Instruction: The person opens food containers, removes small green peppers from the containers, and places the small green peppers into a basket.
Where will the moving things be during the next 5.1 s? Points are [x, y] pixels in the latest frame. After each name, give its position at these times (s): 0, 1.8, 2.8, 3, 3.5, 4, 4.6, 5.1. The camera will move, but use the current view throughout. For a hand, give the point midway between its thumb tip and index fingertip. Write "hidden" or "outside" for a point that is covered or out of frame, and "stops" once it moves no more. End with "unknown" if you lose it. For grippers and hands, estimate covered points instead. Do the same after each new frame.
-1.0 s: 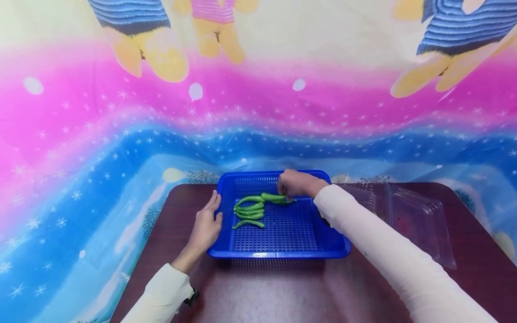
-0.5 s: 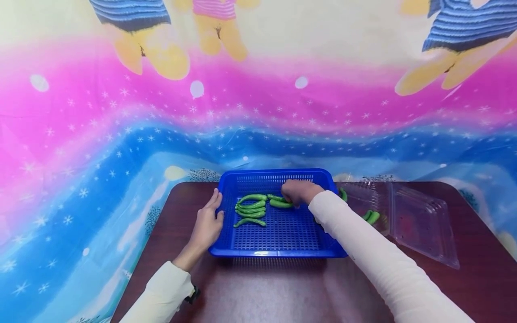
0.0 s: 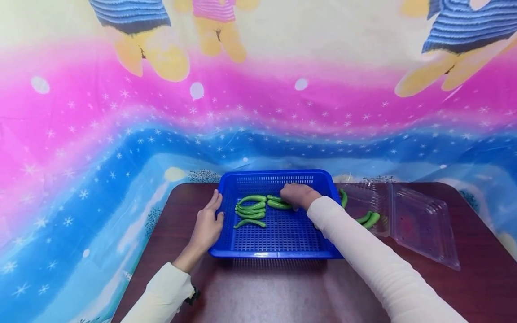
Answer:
small green pepper: [344, 198] [345, 201] [350, 192] [350, 190] [356, 170] [343, 159] [312, 167] [295, 175]
right hand: [296, 205] [347, 193] unknown

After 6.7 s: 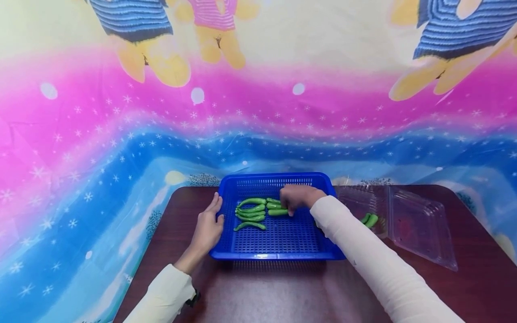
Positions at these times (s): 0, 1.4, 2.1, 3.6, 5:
small green pepper: [365, 218] [365, 218] [365, 218] [351, 204] [324, 174]
right hand: [292, 211] [296, 205] [358, 197] [364, 208] [338, 176]

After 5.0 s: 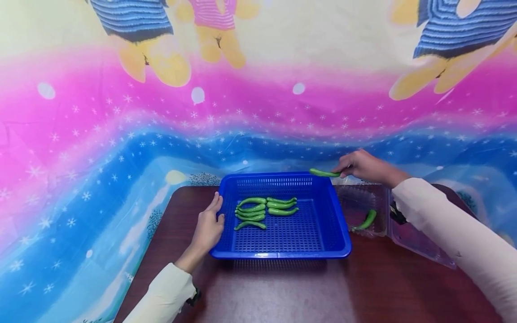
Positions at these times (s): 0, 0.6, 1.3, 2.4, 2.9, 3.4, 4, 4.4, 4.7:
small green pepper: [324, 173] [299, 175] [286, 184] [279, 218] stops
right hand: [339, 175] [312, 178] [299, 186] [295, 210] [296, 215] [297, 214] [342, 181] [368, 205] [372, 215]

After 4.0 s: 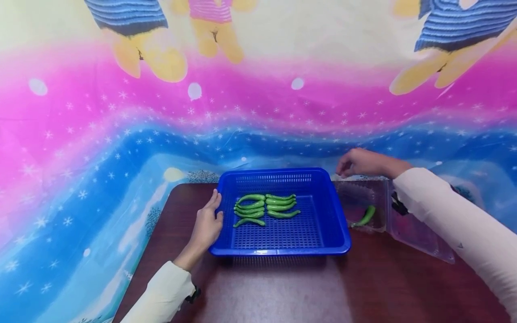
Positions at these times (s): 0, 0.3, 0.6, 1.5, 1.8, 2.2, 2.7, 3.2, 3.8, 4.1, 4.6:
curved small green pepper: [366, 218] [366, 218] [366, 218] [355, 195] [355, 179] [333, 172] [296, 185] [282, 199] [282, 219] stops
right hand: [341, 177] [367, 202] [371, 211] [366, 194] [366, 178] [345, 171] [310, 182] [297, 198] [297, 216] [299, 218] [301, 221]

